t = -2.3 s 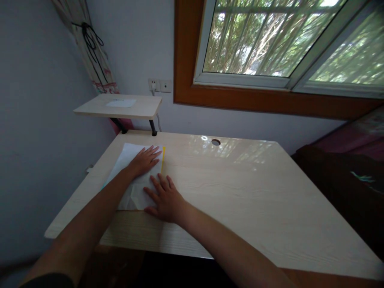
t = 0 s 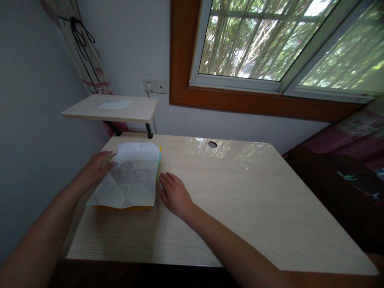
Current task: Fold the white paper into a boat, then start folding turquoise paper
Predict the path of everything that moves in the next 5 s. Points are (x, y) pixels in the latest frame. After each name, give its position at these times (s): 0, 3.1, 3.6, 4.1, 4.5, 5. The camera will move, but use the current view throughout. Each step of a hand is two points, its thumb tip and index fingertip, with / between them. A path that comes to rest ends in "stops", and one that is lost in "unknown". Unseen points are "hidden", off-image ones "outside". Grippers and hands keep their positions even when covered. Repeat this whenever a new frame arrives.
yellow paper sheet: (157, 179) (145, 234) stops
left hand: (115, 162)/(115, 153) (193, 201)/(198, 176) (191, 205)/(194, 181) stops
right hand: (161, 190)/(158, 177) (249, 207)/(250, 177) (201, 211)/(198, 182) stops

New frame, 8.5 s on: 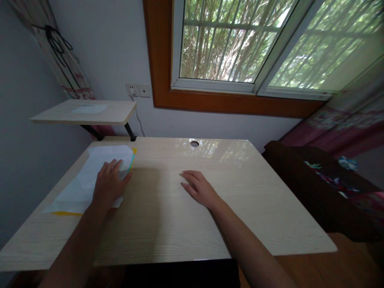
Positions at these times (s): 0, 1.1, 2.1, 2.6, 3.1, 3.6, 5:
creased white paper sheet: (95, 178) (96, 176) (183, 151) (180, 172) (178, 178) (178, 173) (178, 177)
left hand: (129, 172)/(122, 161) (121, 177)/(123, 173) (155, 158)/(157, 158) (162, 167)/(161, 162) (163, 169)/(161, 161) (162, 165)/(159, 158) (160, 163)/(150, 149)
right hand: (185, 185)/(181, 175) (185, 185)/(181, 177) (202, 169)/(194, 165) (198, 173)/(198, 174) (196, 168)/(195, 169) (195, 165)/(195, 165) (196, 168)/(198, 153)

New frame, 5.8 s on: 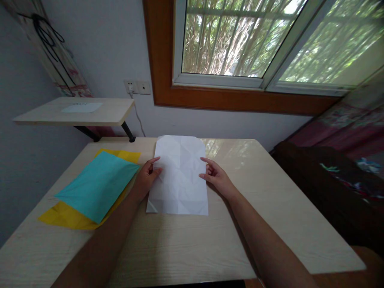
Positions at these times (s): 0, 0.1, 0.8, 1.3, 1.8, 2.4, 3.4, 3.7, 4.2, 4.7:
creased white paper sheet: (179, 174) (179, 173) (181, 177) (183, 176) (183, 178) (188, 190) (186, 193) stops
left hand: (162, 169)/(160, 157) (162, 169)/(159, 158) (163, 169)/(159, 158) (163, 169)/(160, 159) (162, 170)/(162, 161) (168, 177)/(170, 173) (178, 174)/(175, 162) (178, 174)/(178, 162) (181, 178)/(183, 167) (180, 177)/(182, 165)
right hand: (201, 176)/(201, 159) (202, 175)/(202, 158) (203, 173)/(206, 155) (205, 172)/(208, 154) (206, 172)/(206, 157) (191, 183)/(189, 168) (195, 173)/(196, 163) (201, 168)/(203, 157) (201, 170)/(197, 159) (193, 176)/(190, 165)

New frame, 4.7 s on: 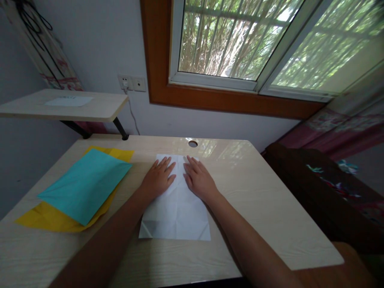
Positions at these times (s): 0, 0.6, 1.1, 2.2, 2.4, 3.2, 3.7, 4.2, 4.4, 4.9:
left hand: (174, 176)/(176, 164) (181, 182)/(180, 169) (173, 190)/(171, 174) (167, 183)/(166, 170) (178, 184)/(180, 173) (166, 161)/(163, 151) (163, 164)/(161, 154) (163, 165)/(161, 154) (163, 165)/(161, 154) (178, 171)/(177, 159)
right hand: (186, 175)/(184, 164) (188, 172)/(191, 161) (192, 172)/(196, 160) (194, 178)/(194, 166) (195, 178)/(194, 166) (196, 179)/(196, 167) (183, 171)/(182, 160) (178, 168)/(181, 156) (188, 168)/(190, 157) unknown

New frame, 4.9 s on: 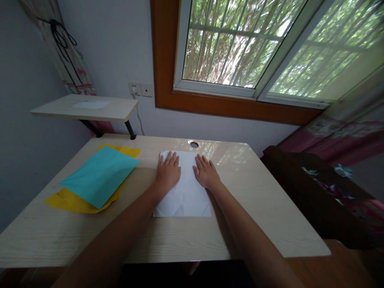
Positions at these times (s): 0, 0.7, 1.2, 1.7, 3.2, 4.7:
left hand: (180, 168)/(180, 158) (169, 182)/(169, 169) (169, 182)/(170, 169) (180, 186)/(181, 174) (167, 180)/(167, 168) (173, 174)/(173, 164)

